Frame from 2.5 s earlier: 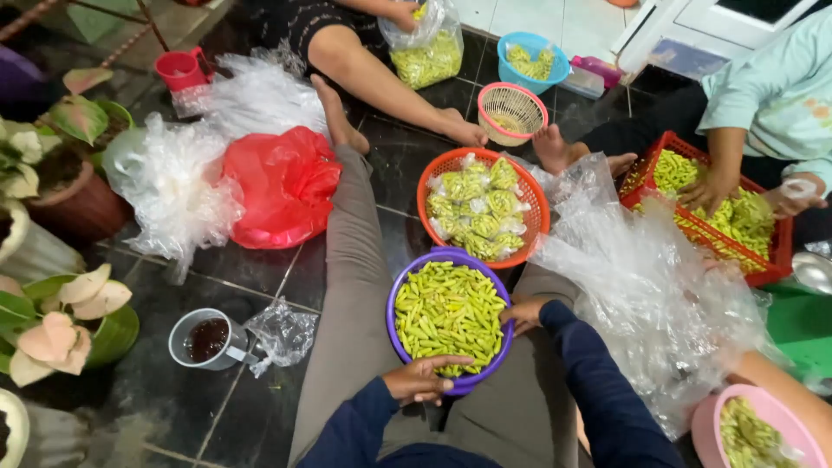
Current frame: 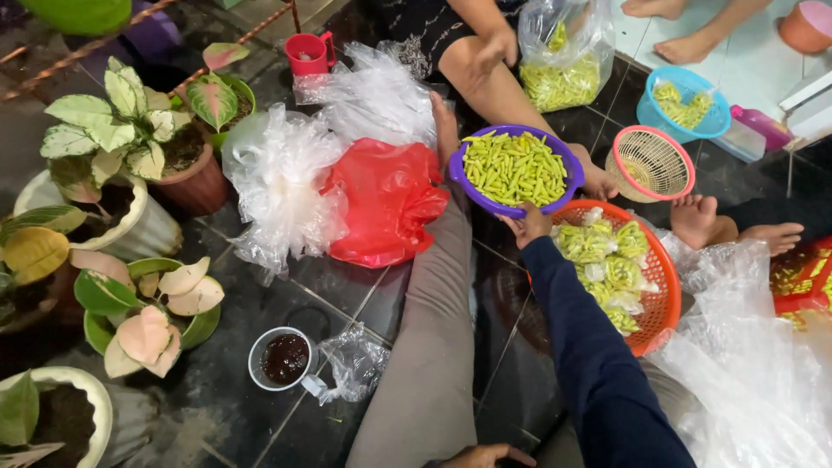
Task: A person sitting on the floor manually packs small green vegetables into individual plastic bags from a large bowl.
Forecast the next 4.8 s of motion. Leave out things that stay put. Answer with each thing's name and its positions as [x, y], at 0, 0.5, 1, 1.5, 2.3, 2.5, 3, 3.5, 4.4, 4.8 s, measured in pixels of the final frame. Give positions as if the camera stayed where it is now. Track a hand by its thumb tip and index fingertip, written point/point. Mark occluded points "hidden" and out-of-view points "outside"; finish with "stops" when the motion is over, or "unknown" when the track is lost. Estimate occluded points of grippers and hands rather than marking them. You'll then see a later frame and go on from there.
purple plastic colander bowl: [516, 170] [527, 173] [536, 167] [557, 128] [605, 40] stops
round orange basket: [608, 277] [608, 277] [608, 277] [618, 278] [550, 312] stops
pile of clear plastic bags: [741, 358] [741, 358] [741, 358] [741, 358] [741, 358] [741, 358] [741, 358] [741, 358] [740, 385] [755, 384]
right hand: [520, 199]/[527, 205] [521, 212]/[518, 209] [531, 207]/[525, 205] [535, 279]/[533, 261] [493, 377]/[495, 362] [525, 381]/[529, 358] outside outside [631, 372]/[629, 361] [707, 354]/[712, 331]

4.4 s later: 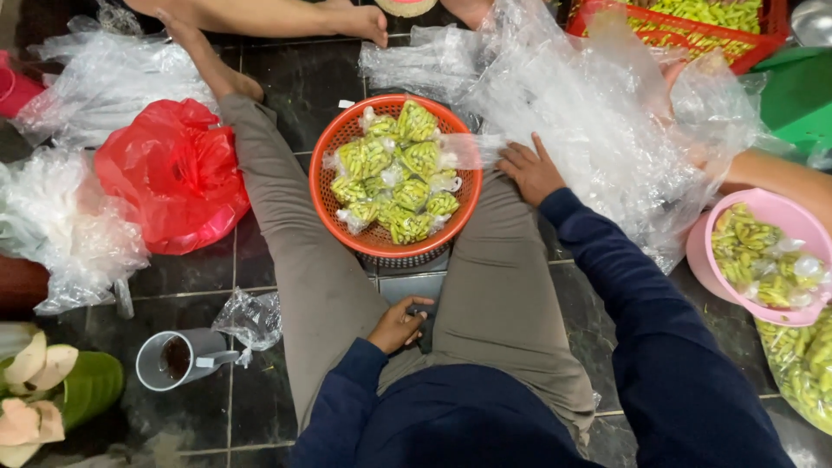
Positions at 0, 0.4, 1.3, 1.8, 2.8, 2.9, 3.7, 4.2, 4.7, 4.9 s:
purple plastic colander bowl: outside outside outside outside outside outside outside [311, 40] [315, 13] [398, 140]
pile of clear plastic bags: [591, 124] [617, 109] [614, 117] stops
left hand: [422, 315]/[431, 303] [419, 322]/[429, 311] [449, 307]/[457, 298] [441, 309]/[450, 300] [440, 308]/[449, 300] [439, 308]/[448, 300] [439, 307]/[447, 298] [444, 313]/[451, 303] [439, 315]/[449, 304] [444, 326]/[454, 314]
right hand: [503, 170]/[498, 162] [568, 111]/[565, 87] [488, 241]/[481, 229] [484, 234]/[478, 224] [482, 233]/[477, 223] [481, 234]/[477, 223] [393, 156]/[385, 141] [371, 74]/[375, 67] [406, 16]/outside [481, 100]/[464, 79]

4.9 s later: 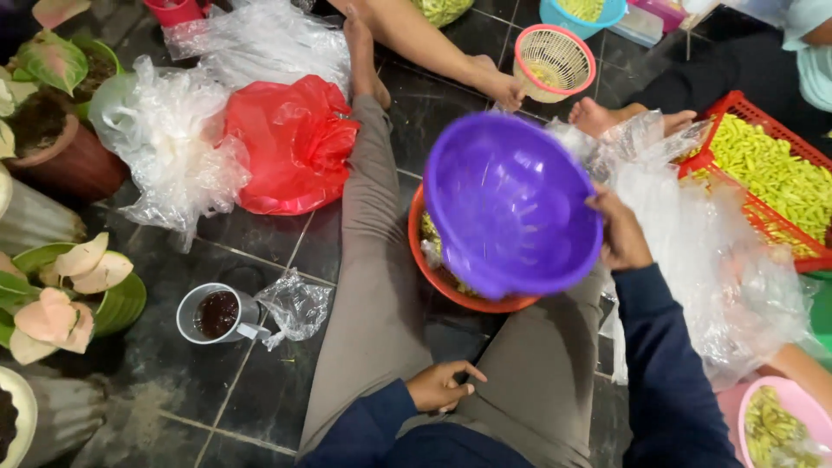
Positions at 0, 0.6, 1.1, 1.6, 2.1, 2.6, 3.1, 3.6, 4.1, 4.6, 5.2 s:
purple plastic colander bowl: [512, 205] [487, 364] [478, 351] [483, 333] stops
small clear bag of green chilies: hidden [524, 227] [510, 213] [556, 232] [461, 336] [465, 381] [471, 377] [475, 386] [502, 371] [528, 328] [553, 328]
left hand: [467, 390]/[480, 382] [433, 437]/[452, 419] [403, 410]/[418, 404] [381, 396]/[403, 385] [445, 388]/[460, 347] [454, 392]/[468, 370] [460, 399]/[477, 404] [466, 395]/[462, 406] [474, 358]/[470, 368] [440, 323]/[476, 313] [448, 337]/[446, 379]
right hand: [593, 203]/[580, 179] [510, 295]/[501, 278] [484, 210]/[486, 184] [603, 232]/[595, 208] [479, 354]/[470, 336] [459, 382]/[457, 372] [507, 362]/[503, 357] [487, 369]/[480, 320] [502, 404]/[482, 338] [553, 344]/[543, 317] [594, 334]/[585, 331]

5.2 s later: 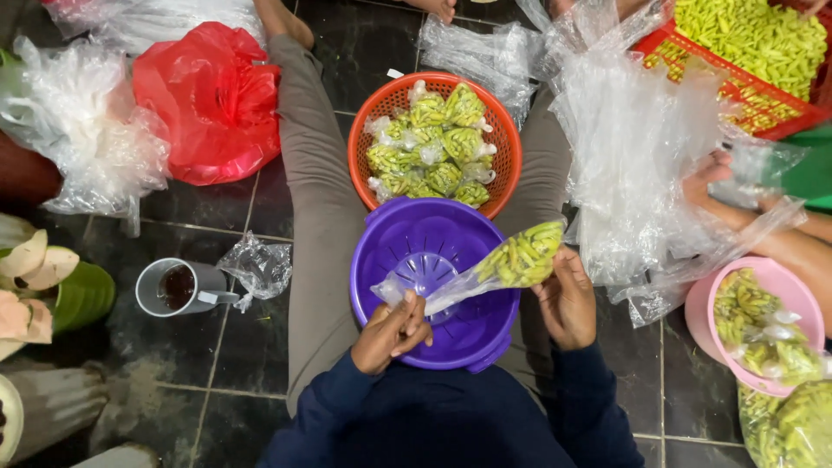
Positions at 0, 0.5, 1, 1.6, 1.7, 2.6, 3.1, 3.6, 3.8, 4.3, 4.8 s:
small clear bag of green chilies: [514, 260] [500, 274] [477, 262] [489, 250] [486, 245] hidden hidden hidden hidden hidden hidden
small clear bag of green chilies: hidden hidden [486, 140] [486, 140] [486, 140] [486, 140] [486, 140] [492, 146] [488, 181] [421, 297] [438, 296]
left hand: [402, 291]/[408, 332] [402, 291]/[400, 254] [420, 295]/[384, 249] [417, 291]/[395, 249] [419, 294]/[398, 250] [415, 302]/[401, 255] [419, 308]/[409, 258] [420, 310]/[395, 257] [425, 308]/[398, 255] [442, 325]/[453, 292] [448, 333]/[450, 340]
right hand: [562, 255]/[553, 253] [535, 266]/[543, 258] [525, 261]/[523, 251] [570, 245]/[580, 233] [556, 248]/[559, 230] [709, 217]/[764, 222] [570, 162]/[570, 165] [512, 166]/[507, 160] [558, 166]/[558, 139] [440, 310]/[434, 304] [459, 278]/[451, 260]

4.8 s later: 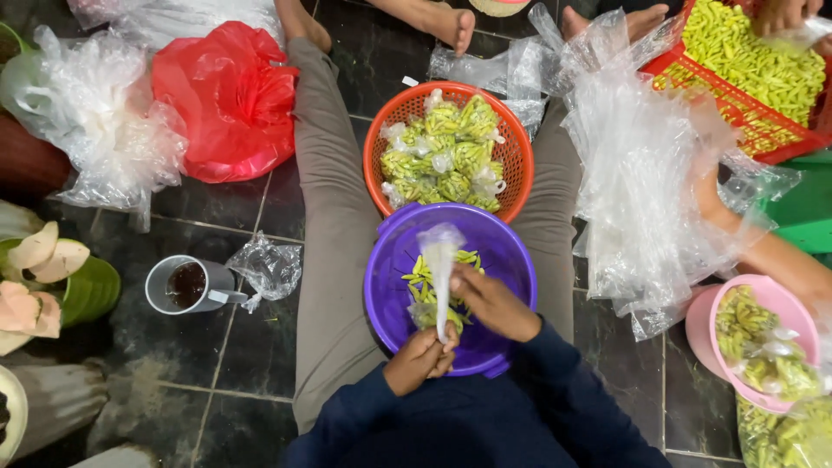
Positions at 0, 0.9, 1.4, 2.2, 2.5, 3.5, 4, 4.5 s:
small clear bag of green chilies: [438, 306] [522, 254] [507, 267] [477, 263] [464, 272] [480, 302] [413, 301] [419, 302]
left hand: [446, 342]/[449, 349] [435, 333]/[425, 342] [443, 338]/[442, 340] [454, 345]/[448, 343] [452, 341]/[450, 340] [459, 352]/[458, 347] [457, 358]/[456, 358] [454, 360]/[471, 355]
right hand: [456, 288]/[448, 270] [557, 239]/[525, 230] [542, 251]/[530, 246] [523, 231]/[524, 217] [504, 244]/[509, 222] [569, 253]/[608, 247] [474, 259]/[468, 246] [446, 276]/[437, 270]

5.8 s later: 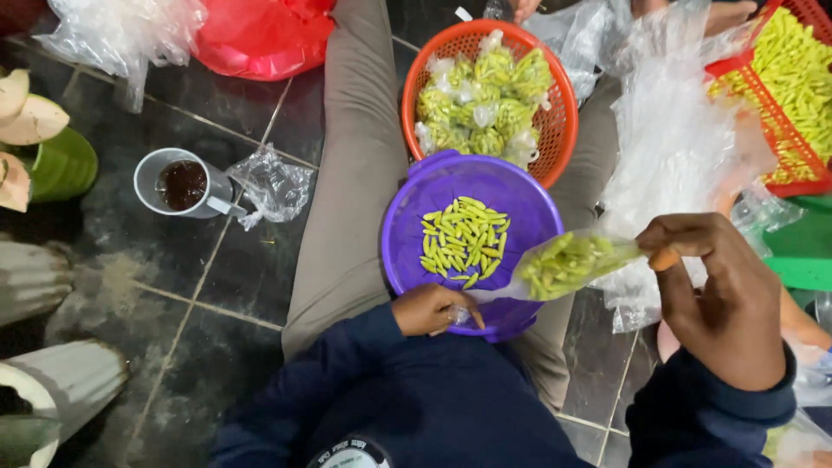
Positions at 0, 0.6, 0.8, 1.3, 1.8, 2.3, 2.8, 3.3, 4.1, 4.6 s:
small clear bag of green chilies: [567, 264] [592, 236] [576, 231] [462, 214] [471, 221] [482, 227] [545, 190] [762, 106] hidden hidden
left hand: [451, 318]/[474, 327] [423, 254]/[447, 245] [426, 269]/[435, 218] [433, 268]/[422, 215] [427, 264]/[422, 215] [427, 264]/[417, 216] [424, 265]/[419, 214] [422, 265]/[418, 215] [436, 274]/[436, 218] [434, 279]/[445, 230]
right hand: [662, 267]/[659, 261] [705, 262]/[714, 269] [674, 260]/[664, 250] [504, 180]/[500, 156] [495, 214]/[497, 202] [540, 217]/[553, 217] [657, 199]/[668, 189] [807, 229]/[798, 238] [519, 217]/[522, 195] [506, 141]/[512, 121]

